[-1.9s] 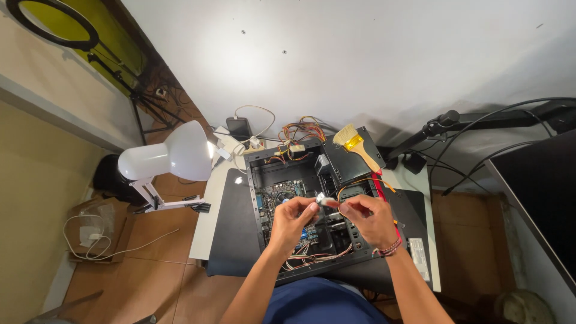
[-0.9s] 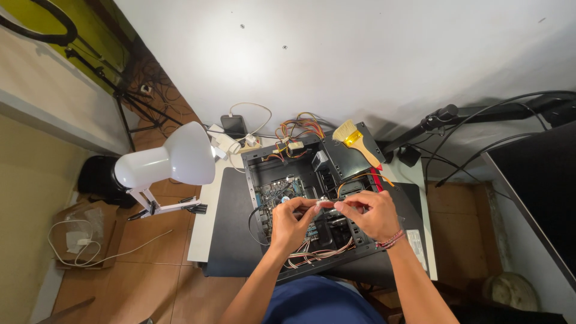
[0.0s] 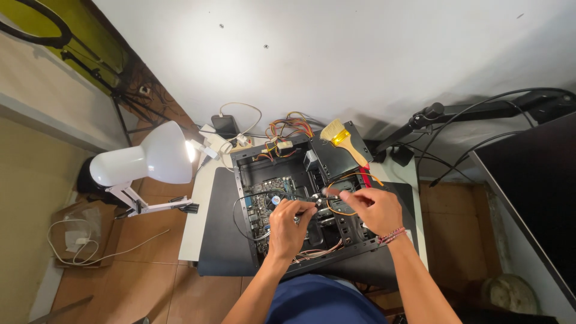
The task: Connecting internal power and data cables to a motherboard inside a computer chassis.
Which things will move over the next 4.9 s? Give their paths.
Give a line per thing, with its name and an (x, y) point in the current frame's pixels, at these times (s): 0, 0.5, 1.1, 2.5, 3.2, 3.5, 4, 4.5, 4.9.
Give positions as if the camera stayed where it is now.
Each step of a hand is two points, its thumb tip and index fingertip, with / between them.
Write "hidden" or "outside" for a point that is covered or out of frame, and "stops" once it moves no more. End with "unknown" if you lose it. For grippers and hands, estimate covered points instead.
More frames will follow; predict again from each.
red toothbrush: (347, 194) (341, 203) (338, 209) (328, 198) (330, 198) (329, 196) stops
black SATA data cable: (257, 195) (280, 209) (281, 223) (256, 227) (260, 213) (261, 222) (259, 224) stops
left hand: (314, 210)/(312, 205) (321, 212)/(318, 208) (308, 209)/(307, 204) (300, 200)/(303, 193) (308, 195)/(304, 195) (307, 194)/(305, 193) stops
right hand: (344, 194)/(352, 199) (339, 214)/(319, 202) (315, 213)/(314, 209) (318, 198)/(308, 200) (332, 198)/(332, 215) (331, 195)/(328, 209) (331, 196)/(330, 206) (331, 193)/(330, 204) (329, 194)/(329, 201)

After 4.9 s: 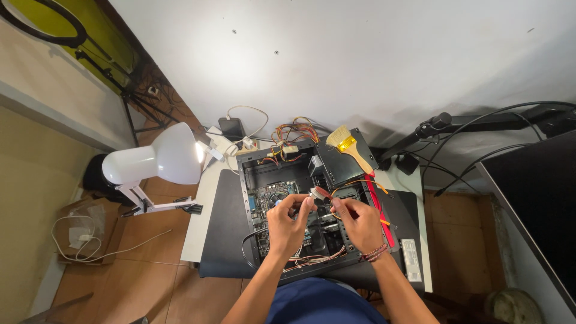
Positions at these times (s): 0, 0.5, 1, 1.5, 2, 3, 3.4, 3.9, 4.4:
red toothbrush: (335, 201) (338, 197) (330, 201) (336, 200) (333, 201) (338, 197) (334, 205) (337, 195) (347, 190)
black SATA data cable: (264, 230) (260, 228) (261, 232) (263, 239) (264, 241) (267, 244) (268, 244) (267, 241) (267, 233)
left hand: (310, 197)/(311, 200) (306, 197)/(306, 198) (306, 199)/(306, 199) (303, 202)/(304, 202) (306, 205)/(308, 204) (305, 211)/(313, 205) (308, 212)/(315, 205) (307, 213)/(311, 205) (316, 212)/(314, 207)
right hand: (335, 201)/(334, 208) (338, 197)/(337, 203) (330, 203)/(330, 205) (334, 202)/(336, 202) (332, 202)/(333, 202) (333, 199)/(342, 201) (331, 205)/(339, 202) (333, 198)/(343, 200) (342, 191)/(350, 196)

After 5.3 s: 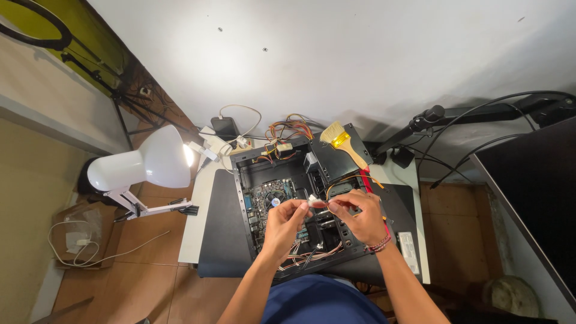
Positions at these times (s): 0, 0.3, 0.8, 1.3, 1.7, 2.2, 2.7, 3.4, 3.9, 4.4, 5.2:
red toothbrush: (333, 205) (336, 201) (334, 206) (343, 197) (333, 204) (356, 195) (351, 198) (340, 200) (343, 216) (331, 200) (329, 196)
black SATA data cable: (282, 225) (282, 227) (286, 231) (286, 230) (287, 230) (285, 217) (298, 227) (305, 215) (309, 217) (313, 224) (313, 226)
left hand: (306, 204)/(311, 208) (304, 204)/(313, 206) (307, 204)/(311, 206) (306, 205)/(312, 208) (305, 206)/(313, 209) (304, 203)/(313, 205) (315, 207)/(310, 205) (314, 202)/(311, 197) (310, 201)/(312, 196) (306, 196)/(305, 194) (302, 196)/(301, 188)
right hand: (328, 207)/(333, 204) (333, 203)/(337, 198) (331, 208)/(335, 203) (340, 199)/(344, 196) (331, 207)/(337, 202) (355, 195)/(348, 202) (337, 205)/(332, 202) (322, 201)/(320, 197) (322, 211)/(316, 201) (332, 202)/(328, 202) (334, 200)/(330, 192)

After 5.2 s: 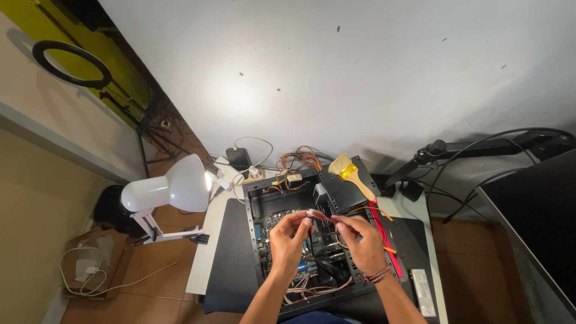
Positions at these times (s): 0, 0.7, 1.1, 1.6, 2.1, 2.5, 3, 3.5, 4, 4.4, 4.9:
red toothbrush: (334, 221) (339, 221) (336, 224) (329, 218) (316, 224) (318, 219) (325, 216) (331, 223) (342, 216) (327, 245) (325, 229)
black SATA data cable: (319, 250) (314, 259) (300, 261) (294, 262) (284, 259) (279, 261) (283, 262) (295, 261) (305, 248) (307, 247) (304, 266)
left hand: (309, 221)/(308, 213) (309, 223)/(309, 216) (306, 223)/(309, 215) (298, 225)/(300, 217) (291, 226)/(290, 213) (290, 225)/(285, 213) (292, 226)/(286, 216) (302, 227)/(295, 217) (299, 221)/(299, 211) (298, 218)/(303, 216) (297, 221)/(306, 233)
right hand: (339, 225)/(335, 218) (344, 226)/(339, 218) (341, 228)/(336, 221) (335, 221)/(331, 213) (318, 226)/(315, 219) (324, 221)/(321, 214) (331, 219)/(328, 211) (335, 224)/(330, 216) (345, 220)/(341, 217) (312, 254)/(310, 247) (326, 226)/(320, 230)

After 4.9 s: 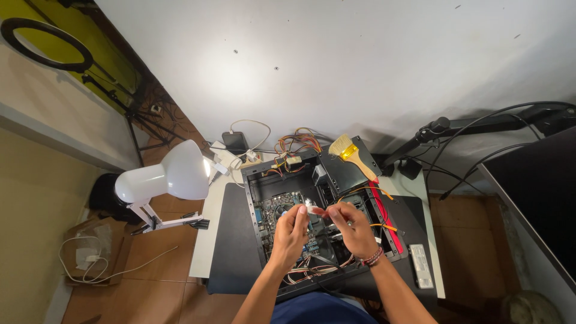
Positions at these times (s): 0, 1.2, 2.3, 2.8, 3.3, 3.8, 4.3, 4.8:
red toothbrush: (331, 215) (339, 210) (345, 218) (343, 222) (330, 230) (330, 216) (318, 210) (297, 226)
black SATA data cable: (311, 252) (301, 269) (329, 244) (331, 249) (313, 256) (299, 238) (290, 221) (277, 197)
left hand: (303, 208)/(312, 219) (307, 213)/(319, 227) (323, 213)/(331, 205) (327, 227)/(326, 207) (313, 237)/(314, 214) (294, 224)/(291, 205) (276, 227)/(274, 221) (278, 224)/(279, 214)
right hand: (331, 212)/(325, 216) (339, 209)/(336, 211) (348, 221)/(347, 219) (345, 222)/(344, 219) (333, 233)/(334, 229) (332, 219)/(329, 221) (307, 216)/(311, 213) (299, 229)/(299, 226)

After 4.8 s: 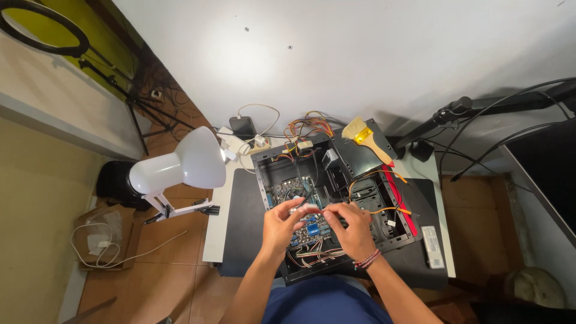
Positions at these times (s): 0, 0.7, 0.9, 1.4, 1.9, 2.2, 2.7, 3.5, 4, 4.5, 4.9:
red toothbrush: (324, 212) (333, 212) (340, 209) (335, 203) (336, 200) (326, 204) (326, 207) (324, 218) (347, 206) (356, 209) (352, 221)
black SATA data cable: (301, 182) (319, 185) (325, 185) (326, 184) (325, 183) (319, 184) (317, 193) (314, 198) (320, 210) (332, 212) (336, 200)
left hand: (303, 209)/(303, 199) (318, 213)/(316, 201) (318, 210)/(316, 200) (314, 205)/(311, 193) (313, 206)/(310, 192) (307, 207)/(304, 192) (303, 211)/(303, 196) (304, 215)/(306, 201) (305, 226)/(308, 211) (320, 236)/(322, 224) (336, 229)/(339, 220)
right hand: (326, 215)/(326, 212) (333, 214)/(333, 211) (338, 209)/(339, 208) (334, 203)/(334, 201) (334, 202)/(335, 199) (326, 207)/(325, 202) (326, 208)/(326, 205) (321, 219)/(322, 216) (350, 203)/(338, 209) (337, 209)/(332, 209) (347, 224)/(346, 223)

